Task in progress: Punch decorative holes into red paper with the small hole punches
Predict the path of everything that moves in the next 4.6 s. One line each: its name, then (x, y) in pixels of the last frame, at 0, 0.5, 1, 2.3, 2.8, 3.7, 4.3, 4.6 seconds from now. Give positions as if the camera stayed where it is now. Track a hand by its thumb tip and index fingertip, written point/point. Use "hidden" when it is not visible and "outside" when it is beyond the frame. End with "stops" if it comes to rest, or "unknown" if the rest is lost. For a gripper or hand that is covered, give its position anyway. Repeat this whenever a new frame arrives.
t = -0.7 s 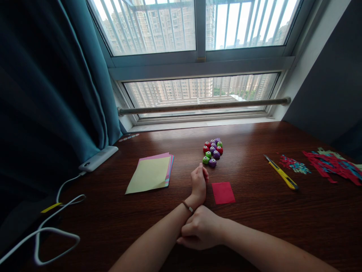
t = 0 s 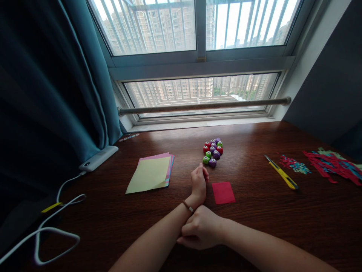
red paper square: (223, 193) (223, 193) (223, 193) (223, 193) (224, 192) (215, 173) (215, 176) (215, 177)
purple hole punch: (213, 162) (213, 162) (213, 162) (216, 164) (228, 166) stops
right hand: (181, 243)/(192, 240) (181, 243)/(192, 240) (182, 243)/(192, 238) (217, 167)/(214, 163) (224, 167)/(224, 164) (230, 177)/(227, 169) (228, 176)/(227, 169) (228, 174)/(227, 168)

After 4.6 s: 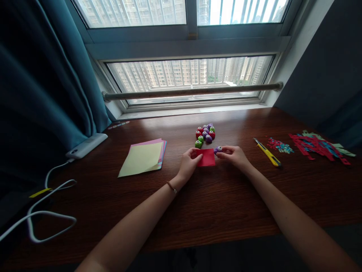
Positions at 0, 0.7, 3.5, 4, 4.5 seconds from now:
red paper square: (205, 158) (206, 158) (214, 174) stops
purple hole punch: (218, 150) (216, 153) hidden hidden (216, 160)
left hand: (203, 155)/(201, 151) (204, 156)/(202, 152) (234, 142)/(227, 146) unknown

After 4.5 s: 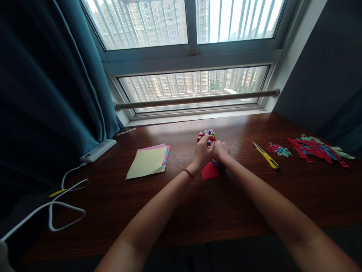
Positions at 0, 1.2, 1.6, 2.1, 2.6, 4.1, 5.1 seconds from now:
red paper square: (210, 171) (205, 165) (205, 165) (203, 163) (205, 164) (205, 170) (206, 175)
purple hole punch: (216, 162) (230, 146) (238, 145) (237, 142) stops
left hand: (215, 143)/(216, 139) (205, 167)/(202, 162) (206, 165)/(206, 162) (205, 163)/(206, 161) (206, 164)/(206, 162) (206, 166)/(207, 163) (207, 166)/(206, 169)
right hand: (207, 145)/(210, 146) (228, 149)/(230, 144) (237, 147)/(240, 145) (213, 160)/(213, 154) (215, 160)/(212, 154) (211, 162)/(214, 156) (210, 170)/(207, 162)

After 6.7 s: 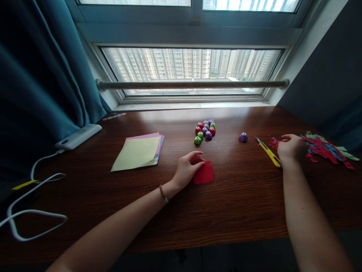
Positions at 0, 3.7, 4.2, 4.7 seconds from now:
red paper square: (204, 173) (209, 165) (208, 165) (204, 165)
left hand: (204, 163)/(203, 154) (207, 170)/(209, 169) (208, 170)/(210, 169) (204, 166)/(196, 155)

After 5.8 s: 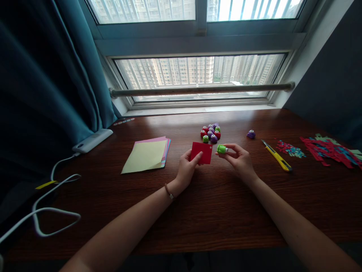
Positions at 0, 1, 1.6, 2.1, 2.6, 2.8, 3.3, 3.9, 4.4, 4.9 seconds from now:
red paper square: (201, 153) (203, 155) (208, 161) (207, 158) (208, 162) (209, 165) (209, 166) (211, 168) stops
green hole punch: (222, 150) (217, 154) (218, 153) (217, 154) (216, 158) (216, 161) stops
left hand: (202, 154)/(202, 153) (203, 155)/(204, 156) (205, 157)/(207, 159) (205, 157)/(204, 158) (207, 160)/(206, 160) (208, 163)/(207, 163) (207, 165)/(202, 158) (217, 171)/(218, 153) (217, 172)/(217, 159) (218, 174)/(217, 159)
right hand: (221, 154)/(223, 146) (217, 160)/(218, 152) (219, 158)/(218, 149) (220, 158)/(217, 151) (219, 160)/(215, 155) (219, 163)/(215, 159) (218, 164)/(215, 159) (223, 151)/(222, 148) (218, 145)/(217, 143) (216, 150)/(218, 145)

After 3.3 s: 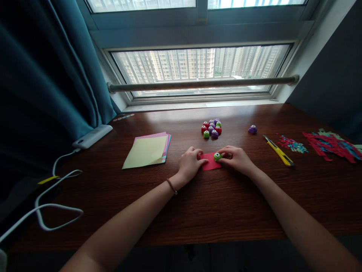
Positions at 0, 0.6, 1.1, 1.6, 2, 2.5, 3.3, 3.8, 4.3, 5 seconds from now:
green hole punch: (218, 157) (219, 158) (218, 159) (218, 158) (218, 158) (219, 157) (239, 140) (246, 134) stops
left hand: (208, 160)/(203, 154) (218, 166)/(220, 149) (219, 167)/(218, 155) (220, 169)/(218, 154) (221, 171)/(218, 154) (217, 168)/(221, 151) (212, 165)/(217, 152) stops
right hand: (219, 160)/(216, 155) (225, 146)/(223, 144) (219, 141)/(218, 138) (218, 145)/(219, 141) (218, 143)/(218, 141) (220, 151)/(218, 146) (239, 143)/(242, 139) (221, 157)/(221, 156) (227, 149)/(229, 150) (285, 134)/(289, 132)

